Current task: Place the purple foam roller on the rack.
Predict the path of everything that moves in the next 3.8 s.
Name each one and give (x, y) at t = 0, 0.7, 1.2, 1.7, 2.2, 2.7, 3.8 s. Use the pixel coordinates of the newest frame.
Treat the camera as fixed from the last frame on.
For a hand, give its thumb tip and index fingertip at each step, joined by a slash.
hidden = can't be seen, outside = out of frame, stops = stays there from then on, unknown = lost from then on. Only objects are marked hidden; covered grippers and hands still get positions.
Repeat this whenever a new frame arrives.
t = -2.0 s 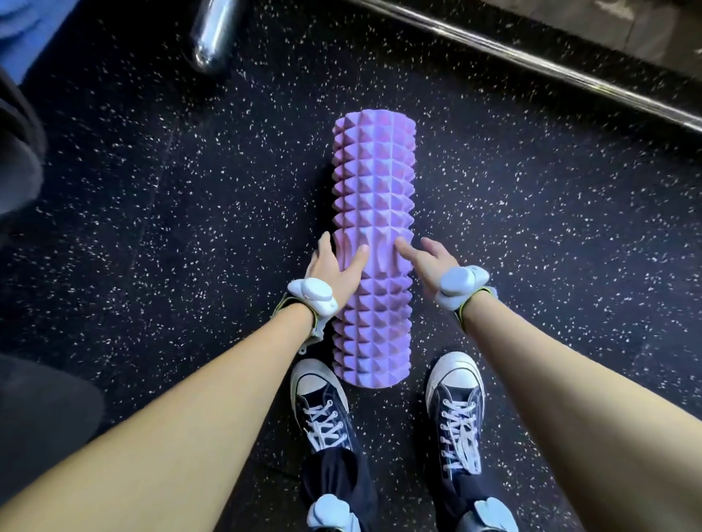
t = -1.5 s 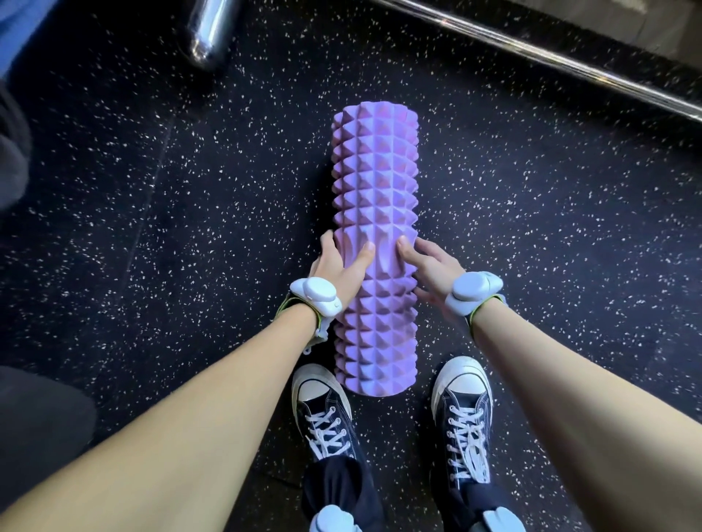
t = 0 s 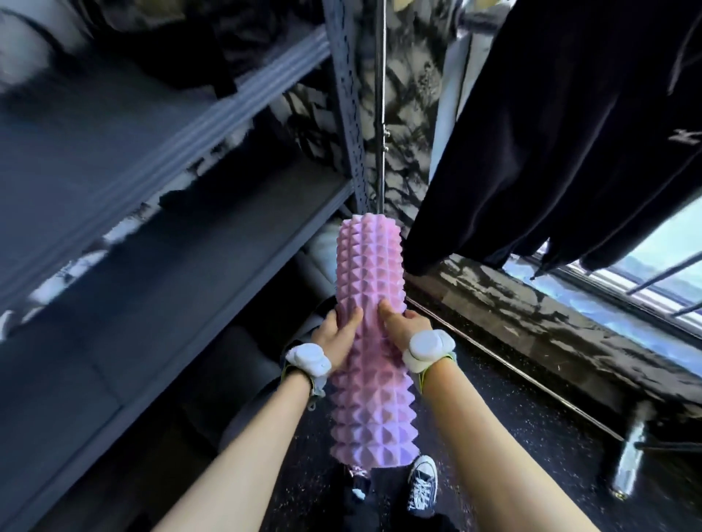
purple spiked foam roller: (371, 324) (321, 246) (305, 200) (309, 192) (299, 179) (298, 172) (295, 160)
left hand: (362, 305)/(351, 306) (306, 232)/(304, 242) (293, 192)/(294, 204) (306, 197)/(288, 204) (304, 179)/(284, 188) (299, 180)/(284, 192) (325, 181)/(306, 190)
right hand: (379, 297)/(393, 315) (318, 221)/(333, 240) (304, 189)/(320, 199) (308, 183)/(322, 193) (296, 168)/(310, 177) (309, 160)/(317, 176) (334, 186)/(340, 191)

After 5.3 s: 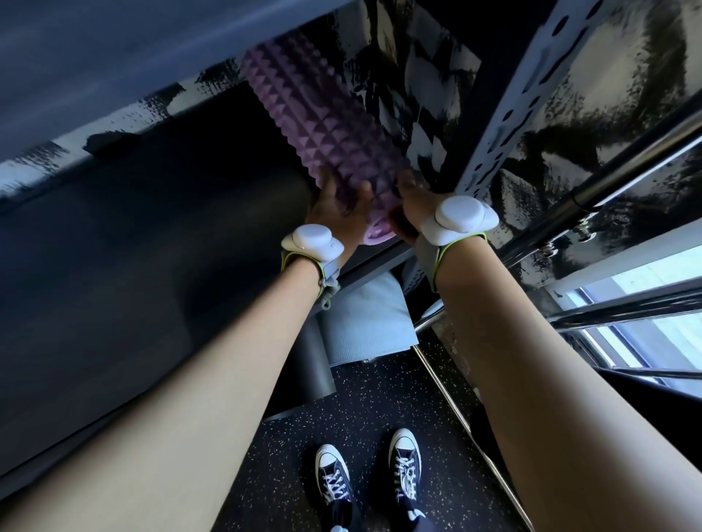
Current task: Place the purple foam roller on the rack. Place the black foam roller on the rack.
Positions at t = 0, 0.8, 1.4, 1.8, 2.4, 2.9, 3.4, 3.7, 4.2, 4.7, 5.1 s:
purple spiked foam roller: (324, 126) (323, 177) stops
left hand: (369, 181)/(340, 167) (295, 283)/(292, 310) unknown
right hand: (401, 178)/(405, 190) (366, 293)/(369, 319) unknown

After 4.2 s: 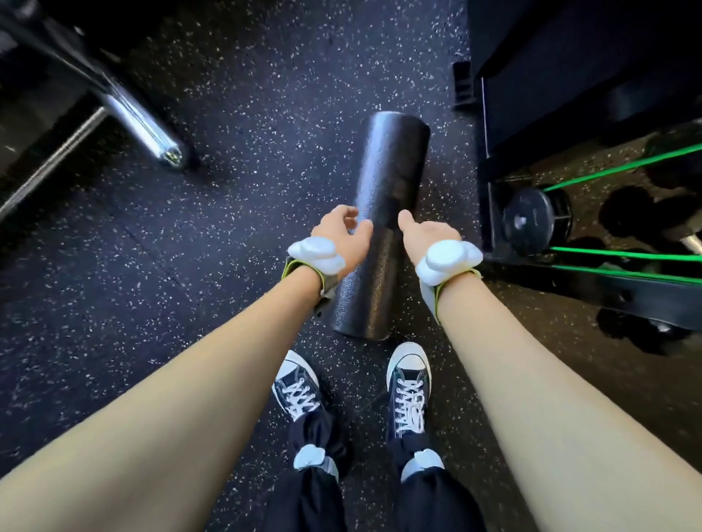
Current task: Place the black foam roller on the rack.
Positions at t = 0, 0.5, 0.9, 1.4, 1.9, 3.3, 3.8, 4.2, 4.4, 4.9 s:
smooth black foam roller: (381, 225) (381, 225) (376, 226) (352, 242) hidden hidden hidden hidden hidden hidden
left hand: (371, 222)/(360, 215) (370, 212)/(343, 201) (365, 213)/(337, 201) (335, 211)/(293, 201) unknown
right hand: (410, 211)/(415, 234) (393, 214)/(414, 222) (386, 218)/(401, 220) (368, 210)/(395, 211) unknown

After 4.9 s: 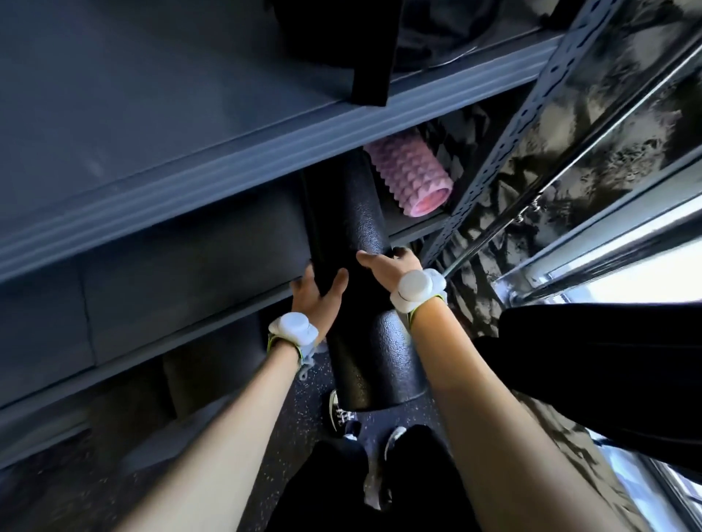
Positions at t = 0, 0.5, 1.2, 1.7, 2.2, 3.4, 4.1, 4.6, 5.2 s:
smooth black foam roller: (359, 280) (366, 247) (367, 210) (375, 207) (376, 210) (368, 181) (368, 182) (350, 189) (350, 189)
left hand: (347, 268)/(324, 260) (365, 251)/(330, 237) (355, 200)/(324, 200) (363, 202)/(333, 205) (385, 254)/(351, 247) (363, 200)/(335, 198) (355, 203)/(337, 206) (338, 271)/(343, 268) outside
right hand: (360, 250)/(379, 253) (370, 228)/(377, 227) (373, 180)/(381, 181) (393, 204)/(396, 205) (409, 261)/(417, 275) (375, 201)/(377, 215) (377, 203)/(378, 211) (374, 256)/(367, 262) (257, 504)/(246, 505)

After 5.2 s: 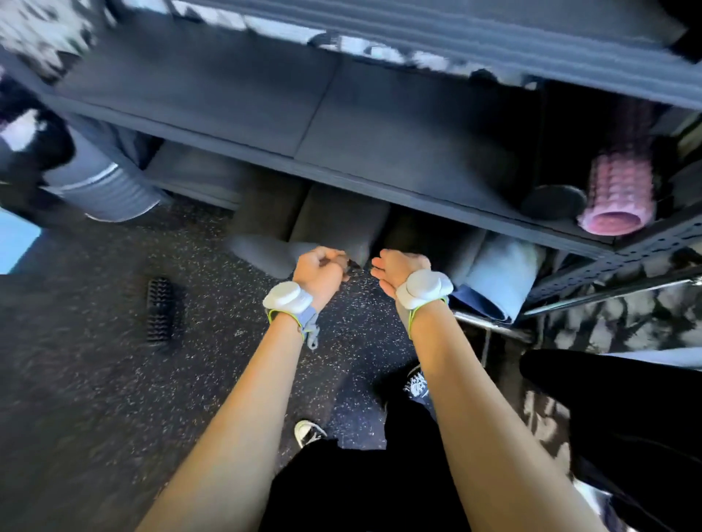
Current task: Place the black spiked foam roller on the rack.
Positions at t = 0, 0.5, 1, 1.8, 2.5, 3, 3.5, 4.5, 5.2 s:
black spiked foam roller: (160, 312) (160, 312) (160, 312) (160, 312) (160, 312) (161, 308) (146, 301) (53, 267) (206, 259)
left hand: (339, 259)/(347, 258) (154, 300)/(160, 299) (63, 264)/(71, 263) (98, 282)/(103, 283) (149, 302)/(146, 308) (151, 303)/(150, 310) (133, 293)/(136, 300) (9, 242)/(36, 253) (172, 228)/(190, 232)
right hand: (384, 258)/(371, 259) (200, 299)/(210, 298) (100, 259)/(116, 263) (126, 284)/(134, 287) (161, 302)/(168, 307) (155, 301)/(168, 309) (135, 292)/(153, 299) (25, 254)/(71, 266) (189, 241)/(231, 260)

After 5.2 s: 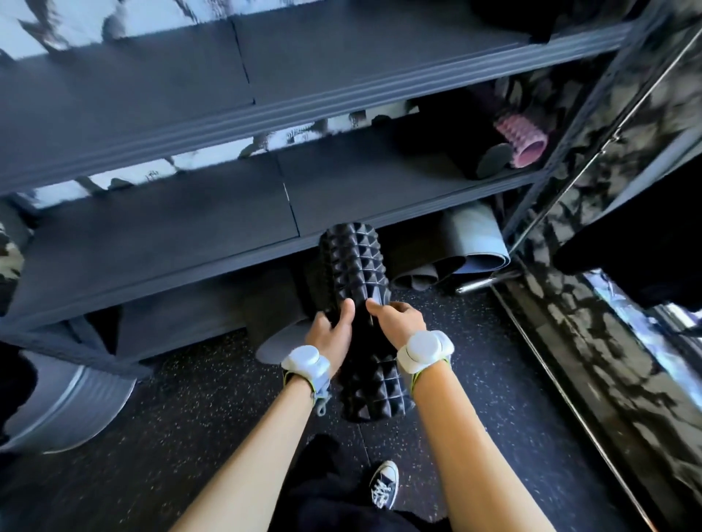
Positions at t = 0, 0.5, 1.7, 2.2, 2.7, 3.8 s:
black spiked foam roller: (364, 316) (425, 218) (462, 165) (454, 163) (454, 159) (444, 139)
left hand: (349, 295)/(328, 310) (414, 203)/(392, 226) (461, 175)/(450, 179) (454, 163)/(429, 176) (458, 180)/(435, 177) (443, 148)/(423, 147)
right hand: (365, 298)/(384, 303) (431, 203)/(443, 213) (466, 164)/(464, 172) (456, 158)/(456, 173) (472, 189)/(469, 201) (455, 160)/(449, 172)

